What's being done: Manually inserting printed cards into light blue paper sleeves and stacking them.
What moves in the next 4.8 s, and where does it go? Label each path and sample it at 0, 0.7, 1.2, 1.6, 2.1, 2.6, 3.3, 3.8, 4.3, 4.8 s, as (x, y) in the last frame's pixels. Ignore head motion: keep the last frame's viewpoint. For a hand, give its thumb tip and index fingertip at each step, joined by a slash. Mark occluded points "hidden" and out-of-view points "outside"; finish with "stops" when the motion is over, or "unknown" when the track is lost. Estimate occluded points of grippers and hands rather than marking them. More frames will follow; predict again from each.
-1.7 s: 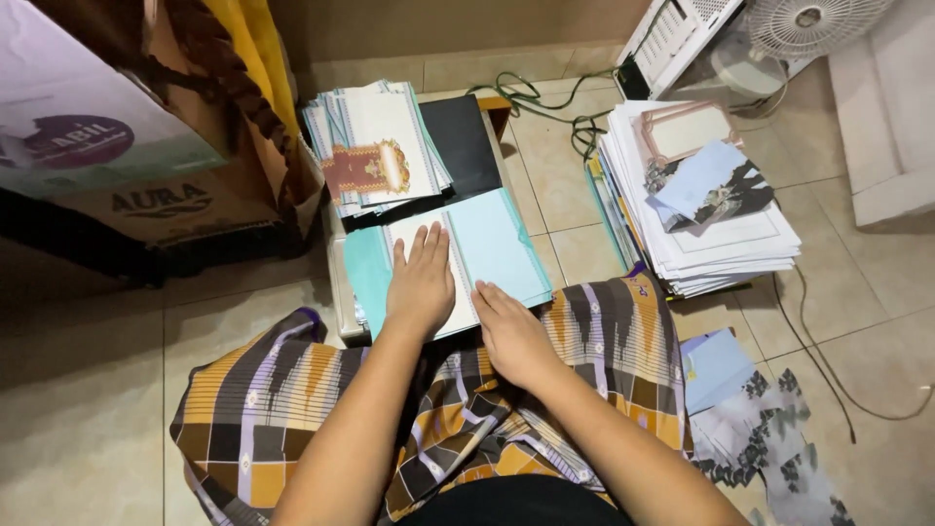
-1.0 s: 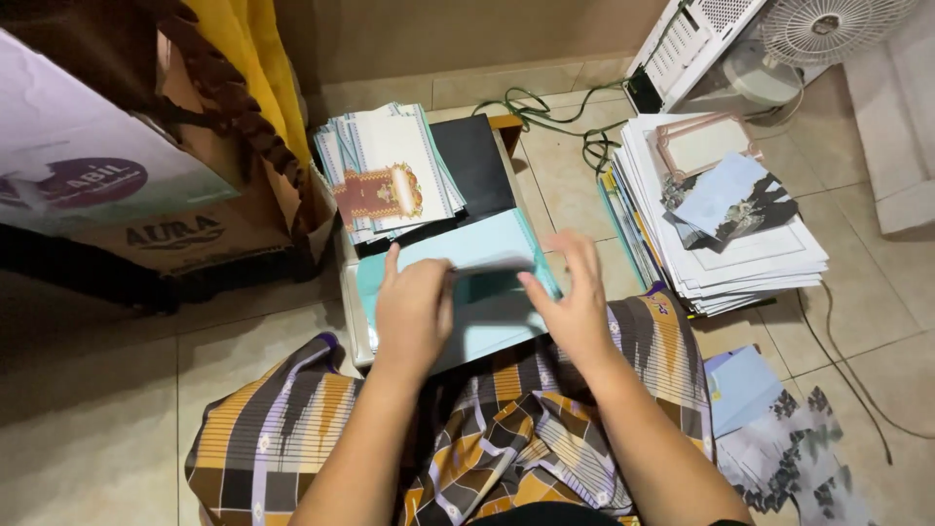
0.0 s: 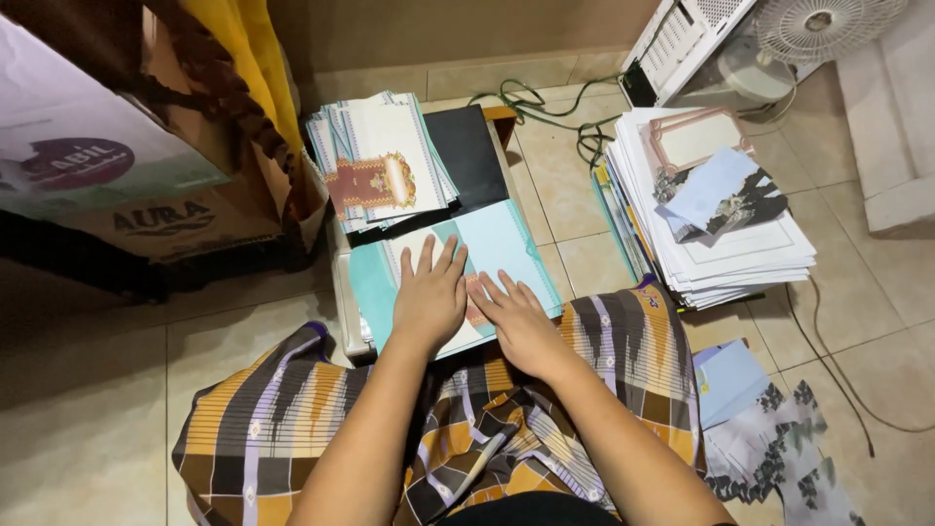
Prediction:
left hand: (462, 279)/(464, 250) (457, 277)/(454, 241) (457, 270)/(454, 237) (450, 262)/(442, 232) (461, 280)/(457, 247) (463, 287)/(457, 254) (458, 292)/(455, 259) (436, 281)/(443, 258) (464, 285)/(476, 281) (458, 286)/(459, 253)
right hand: (501, 317)/(469, 289) (485, 262)/(464, 229) (486, 292)/(471, 261) (477, 297)/(462, 268) (478, 265)/(463, 233) (479, 270)/(462, 238) (471, 252)/(456, 221) (467, 334)/(486, 286) (521, 307)/(509, 275) (489, 319)/(491, 260)

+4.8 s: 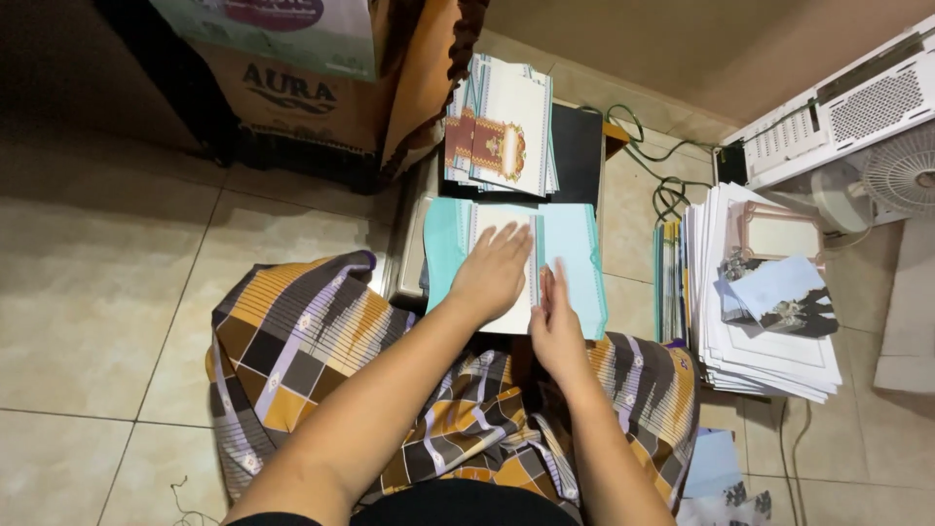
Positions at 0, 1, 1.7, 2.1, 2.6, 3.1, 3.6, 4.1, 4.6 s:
cream and teal folding card with maroon ornament: (505, 269) (504, 262) (551, 102) (521, 130) stops
stack of light blue unfolded sheets: (549, 269) (549, 269) (549, 269) (526, 266) (545, 284) (559, 254) (561, 259) (533, 289) (516, 285)
left hand: (519, 267)/(530, 238) (500, 327)/(508, 287) (513, 260)/(509, 232) (482, 238)/(460, 202) (484, 246)/(460, 202) (478, 233)/(477, 207) (483, 236)/(482, 225) (540, 286)/(558, 259) (542, 253)/(549, 262)
right hand: (535, 309)/(559, 257) (558, 298)/(553, 276) (532, 147)/(530, 121) (591, 244)/(609, 224) (617, 322)/(616, 304) (618, 302)/(636, 287) (607, 305)/(605, 297) (605, 307)/(617, 281) (561, 321)/(554, 286)

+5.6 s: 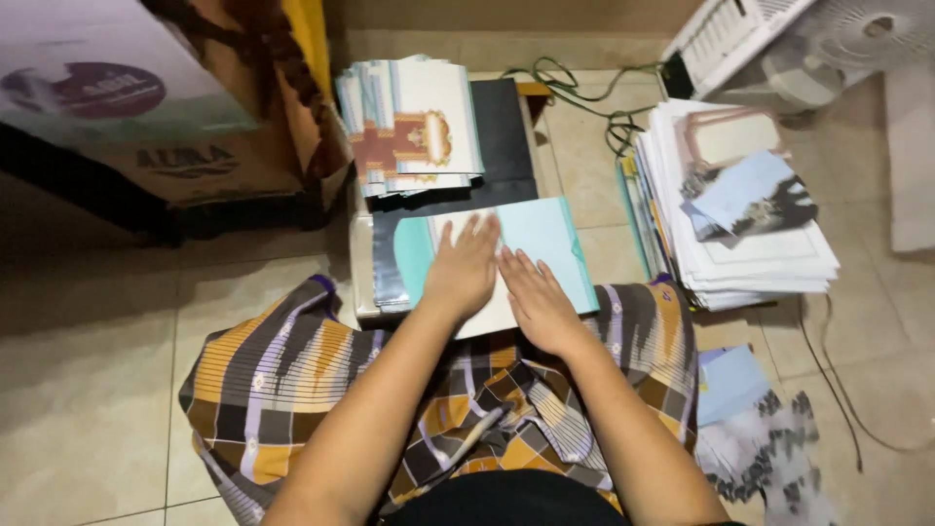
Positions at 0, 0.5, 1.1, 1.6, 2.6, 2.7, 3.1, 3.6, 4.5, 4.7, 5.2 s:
cream and teal folding card with maroon ornament: (472, 275) (478, 273) (477, 271) (483, 262) (471, 268) (479, 264) (503, 262) (470, 264) (470, 266) (467, 269) (469, 256)
left hand: (490, 259)/(497, 226) (488, 248)/(490, 216) (489, 247)/(487, 215) (499, 259)/(498, 225) (481, 265)/(489, 241) (484, 263)/(490, 228) (468, 264)/(488, 247) (491, 255)/(488, 218) (483, 259)/(482, 227) (486, 245)/(484, 214) (490, 257)/(488, 224)
right hand: (513, 292)/(498, 255) (513, 258)/(498, 225) (509, 245)/(497, 213) (515, 236)/(505, 205) (507, 280)/(526, 247) (516, 287)/(531, 240) (557, 245)/(607, 193) (504, 277)/(505, 249) (502, 234)/(487, 200) (514, 273)/(497, 239) (506, 239)/(494, 202)

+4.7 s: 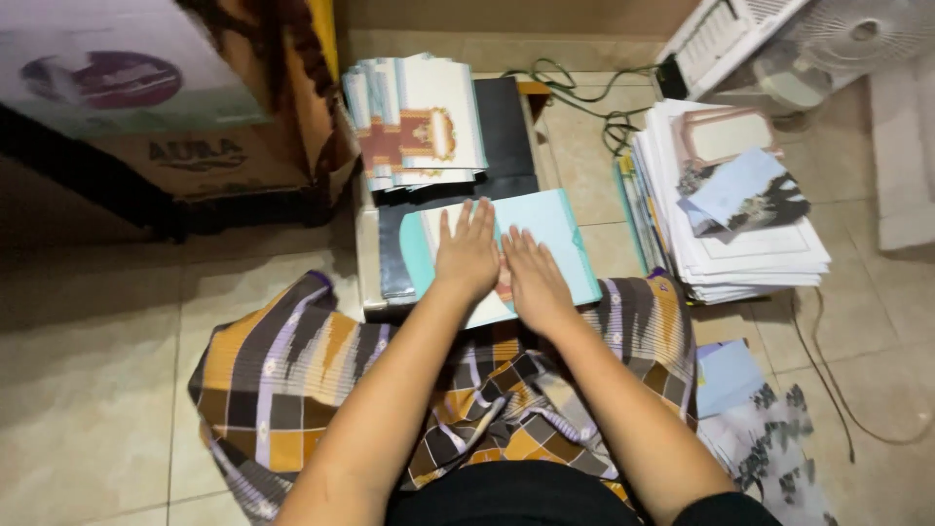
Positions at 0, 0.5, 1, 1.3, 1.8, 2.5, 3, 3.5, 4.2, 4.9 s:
left hand: (492, 241)/(490, 210) (496, 253)/(494, 220) (487, 261)/(490, 228) (475, 249)/(475, 226) (493, 243)/(498, 226) (496, 240)/(498, 238) (492, 244)/(489, 217) (486, 246)/(480, 214) (487, 258)/(480, 224) (492, 269)/(482, 233)
right hand: (519, 269)/(503, 235) (511, 235)/(501, 198) (521, 264)/(508, 234) (493, 288)/(510, 253) (529, 276)/(523, 236) (509, 277)/(496, 270) (522, 277)/(505, 241) (510, 262)/(490, 230) (497, 231)/(479, 200) (490, 228)/(479, 199)

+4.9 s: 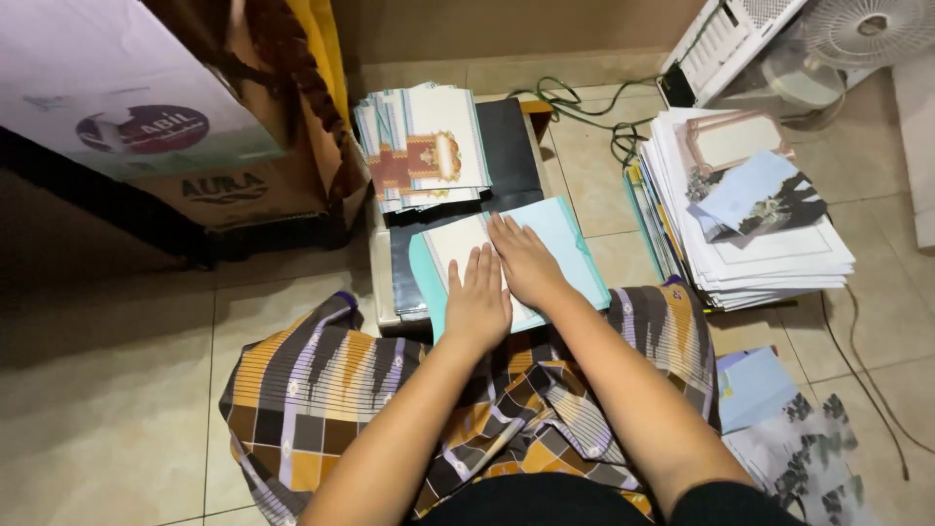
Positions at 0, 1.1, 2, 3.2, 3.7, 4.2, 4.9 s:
cream and teal folding card with maroon ornament: (481, 278) (465, 153) (436, 136) stops
cream and teal folding card with maroon ornament: hidden (513, 279) (504, 261) (523, 261) (488, 268) (486, 277) (492, 271)
left hand: (506, 290)/(494, 256) (436, 208)/(453, 156) (513, 289)/(518, 274) (507, 263)/(502, 243) (477, 250)/(436, 201) (507, 253)/(511, 225) (499, 245)/(493, 218)
right hand: (501, 251)/(489, 223) (563, 260)/(549, 247) (569, 267)/(576, 240) (615, 241)/(602, 222) (520, 283)/(513, 249) (536, 288)/(512, 258) (527, 254)/(509, 225)

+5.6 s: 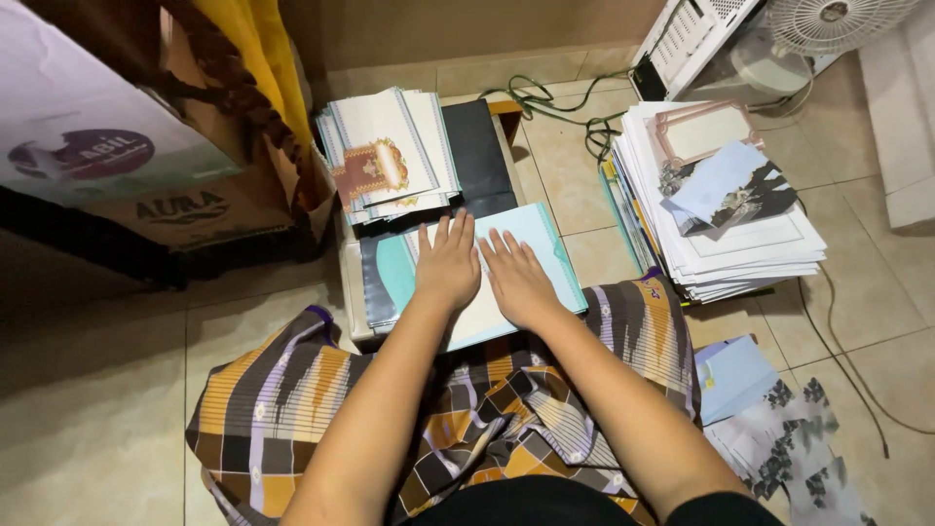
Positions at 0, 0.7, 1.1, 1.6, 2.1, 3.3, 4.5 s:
left hand: (472, 249)/(468, 220) (462, 279)/(454, 247) (469, 276)/(463, 241) (427, 256)/(417, 253) (456, 273)/(453, 222) (470, 272)/(462, 240) (465, 268)/(457, 236)
right hand: (493, 269)/(482, 241) (515, 316)/(497, 279) (507, 304)/(518, 280) (502, 279)/(545, 227) (480, 304)/(475, 289) (505, 289)/(485, 259) (507, 300)/(486, 269)

